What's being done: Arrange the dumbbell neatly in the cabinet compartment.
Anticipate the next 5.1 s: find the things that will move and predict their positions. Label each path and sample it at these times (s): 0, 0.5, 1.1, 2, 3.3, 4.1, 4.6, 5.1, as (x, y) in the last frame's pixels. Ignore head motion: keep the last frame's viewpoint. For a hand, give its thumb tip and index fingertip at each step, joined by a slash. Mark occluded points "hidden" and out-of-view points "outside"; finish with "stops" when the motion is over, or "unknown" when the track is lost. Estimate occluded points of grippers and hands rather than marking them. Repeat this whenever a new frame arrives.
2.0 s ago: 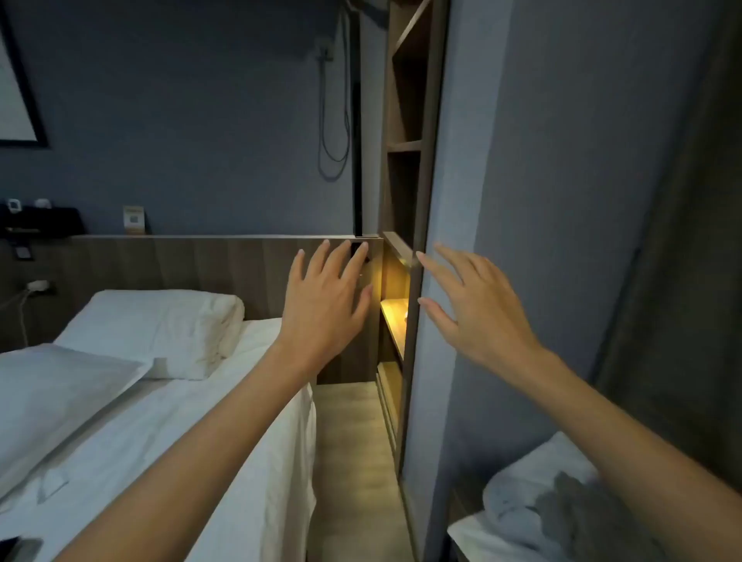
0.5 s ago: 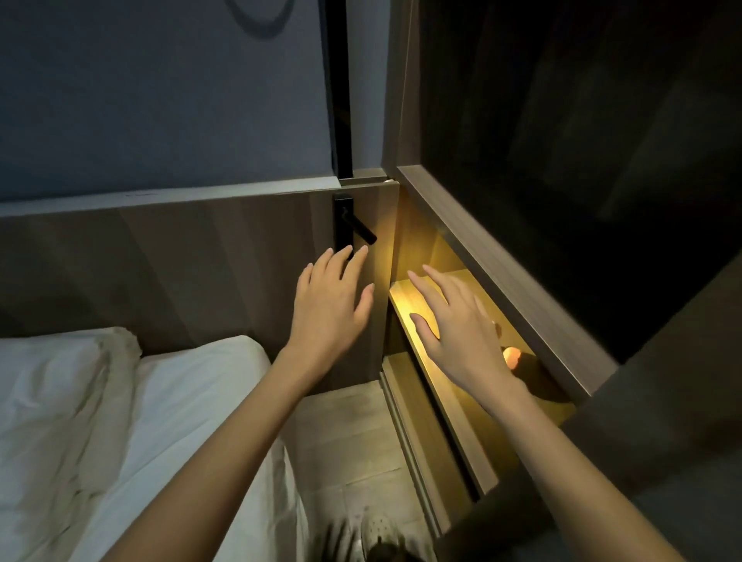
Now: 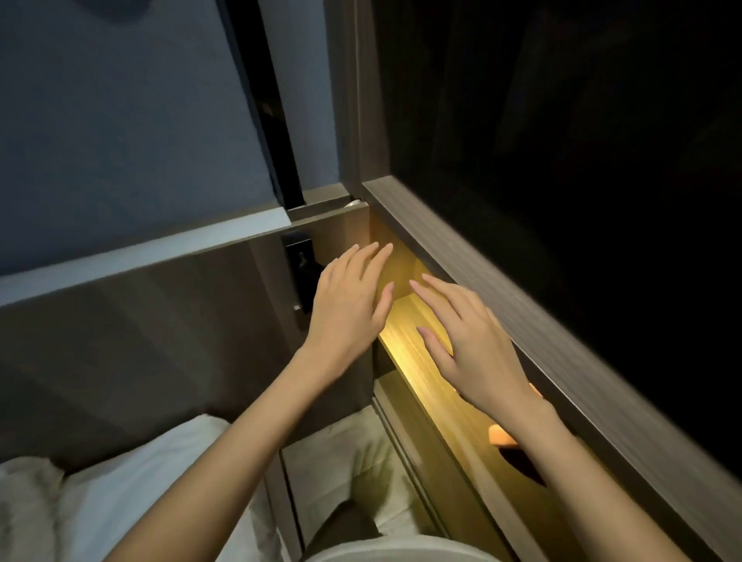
pink dumbbell: hidden (478, 383) (478, 383) (478, 383) (490, 386) (490, 385) (474, 370) (449, 325)
pink dumbbell: (508, 429) (508, 429) (508, 429) (508, 429) (541, 439) (533, 458) (553, 504) (553, 504)
left hand: (389, 282)/(384, 244) (424, 259)/(433, 227) (390, 327)/(400, 297) (422, 381)/(439, 358) (466, 401)/(480, 371) (464, 392)/(480, 364) (448, 372)/(465, 348) (427, 315)/(440, 293)
right hand: (418, 328)/(415, 284) (432, 311)/(445, 274) (396, 379)/(407, 344) (441, 417)/(460, 399) (516, 444)/(545, 439) (507, 456)/(528, 446) (482, 394)/(488, 373) (470, 353)/(476, 333)

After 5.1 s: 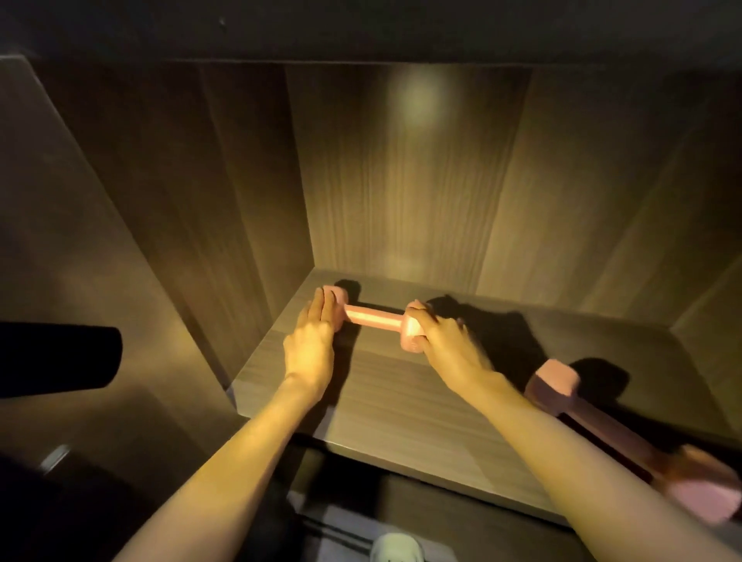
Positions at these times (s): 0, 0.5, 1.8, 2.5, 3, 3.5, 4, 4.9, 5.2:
pink dumbbell: (373, 317) (346, 283) (348, 268) stops
pink dumbbell: (620, 438) (620, 438) (620, 438) (579, 410) (455, 364) (360, 318) (339, 296) (331, 293) (331, 293)
left hand: (326, 330)/(327, 282) (324, 311)/(308, 262) (450, 357)/(446, 308) (555, 408)/(572, 364) (411, 370)/(427, 326) (317, 321)/(327, 280) (294, 304)/(303, 260) (381, 343)/(371, 288) (493, 449)/(481, 358)
right hand: (429, 335)/(415, 304) (403, 307)/(382, 269) (504, 355)/(494, 314) (676, 500)/(682, 447) (520, 418)/(515, 366) (411, 344)/(396, 304) (378, 316)/(369, 280) (445, 368)/(439, 308) (561, 479)/(563, 377)

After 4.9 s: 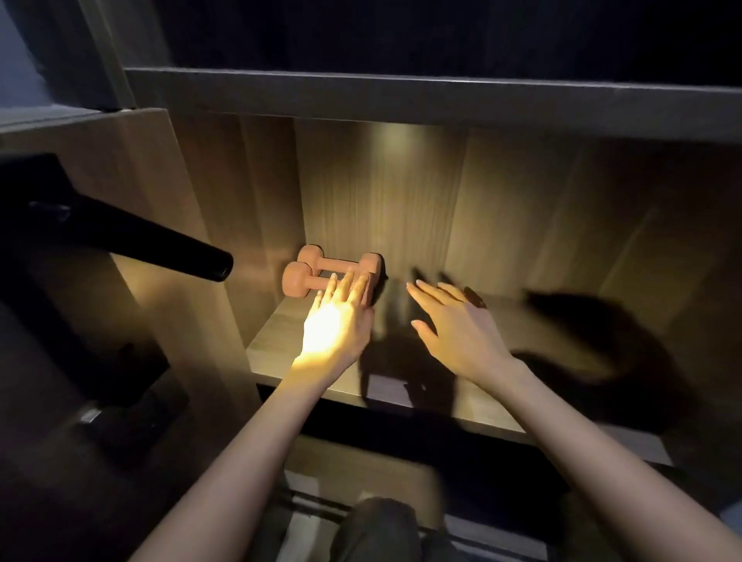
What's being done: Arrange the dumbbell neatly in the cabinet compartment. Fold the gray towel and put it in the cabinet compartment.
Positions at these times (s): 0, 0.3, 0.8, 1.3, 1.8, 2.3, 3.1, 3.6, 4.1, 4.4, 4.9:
left hand: (370, 303)/(362, 265) (439, 344)/(431, 291) (576, 403)/(565, 346) outside unknown
right hand: (414, 316)/(410, 277) (477, 357)/(478, 300) (609, 424)/(616, 367) outside unknown

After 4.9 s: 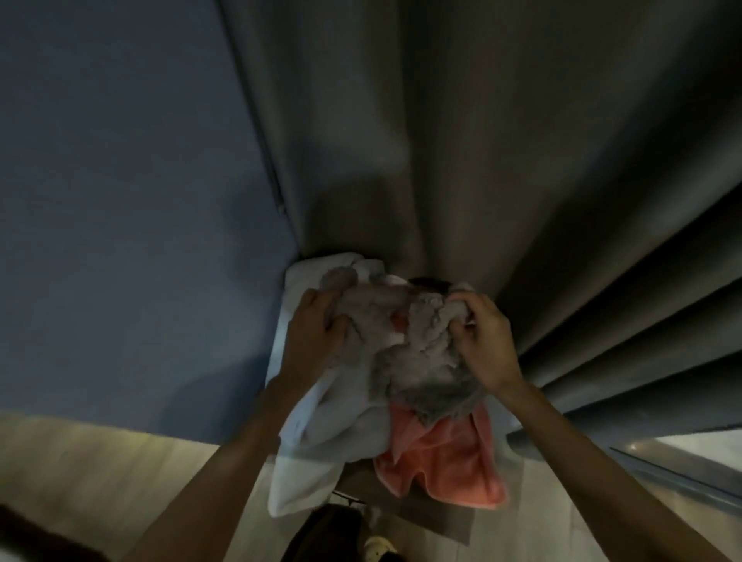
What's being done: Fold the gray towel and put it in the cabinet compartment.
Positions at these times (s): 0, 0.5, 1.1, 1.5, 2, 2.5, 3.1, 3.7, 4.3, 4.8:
gray textured towel: (362, 319) (234, 400) outside outside outside outside outside outside outside outside
gray textured towel: (435, 350) (328, 358) outside outside outside outside outside outside outside outside
left hand: (337, 313)/(339, 293) (208, 388)/(191, 343) outside outside outside outside outside outside outside outside
right hand: (455, 320)/(446, 303) (342, 354)/(311, 338) outside outside outside outside outside outside outside outside

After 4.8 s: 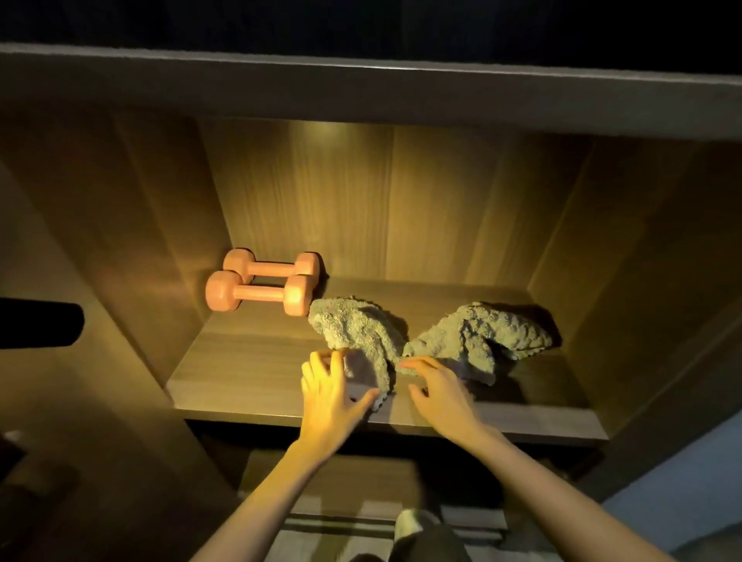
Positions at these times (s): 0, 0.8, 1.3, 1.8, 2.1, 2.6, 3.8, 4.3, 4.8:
gray textured towel: (362, 338) (375, 344) (418, 515) (401, 472) (416, 429) (424, 379) (412, 355) (413, 356) (396, 367)
left hand: (379, 389)/(348, 351) (299, 338)/(309, 324) (346, 417)/(334, 378) (297, 415)/(285, 423) (340, 356)/(326, 367) (363, 324)/(358, 328) (342, 365)/(342, 365) (339, 380)/(341, 368) (340, 395)/(356, 387)
right hand: (410, 382)/(397, 358) (428, 341)/(422, 323) (493, 403)/(493, 367) (524, 423)/(513, 433) (500, 379)/(489, 374) (467, 324)/(467, 323) (484, 371)/(484, 366) (491, 374)/(488, 368) (444, 394)/(430, 374)

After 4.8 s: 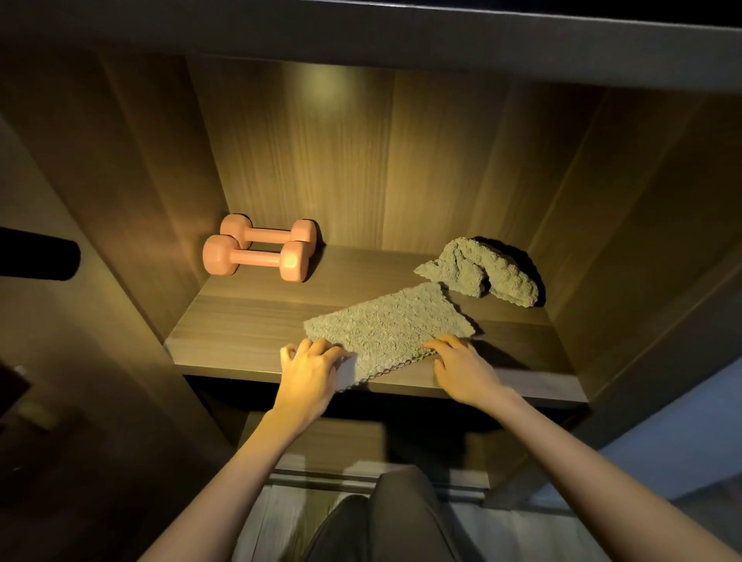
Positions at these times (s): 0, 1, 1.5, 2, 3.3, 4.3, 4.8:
gray textured towel: (390, 331) (365, 331) (363, 327) (367, 321) (370, 322) (373, 335) (371, 333)
left hand: (334, 355)/(350, 349) (321, 378)/(336, 342) (324, 388)/(345, 352) (333, 362)/(332, 360) (339, 368)/(349, 340) (333, 339)/(330, 356) (353, 355)/(361, 350)
right hand: (435, 357)/(423, 339) (407, 368)/(380, 350) (398, 396)/(375, 352) (399, 359)/(413, 378) (399, 372)/(386, 340) (408, 346)/(413, 359) (407, 364)/(371, 337)

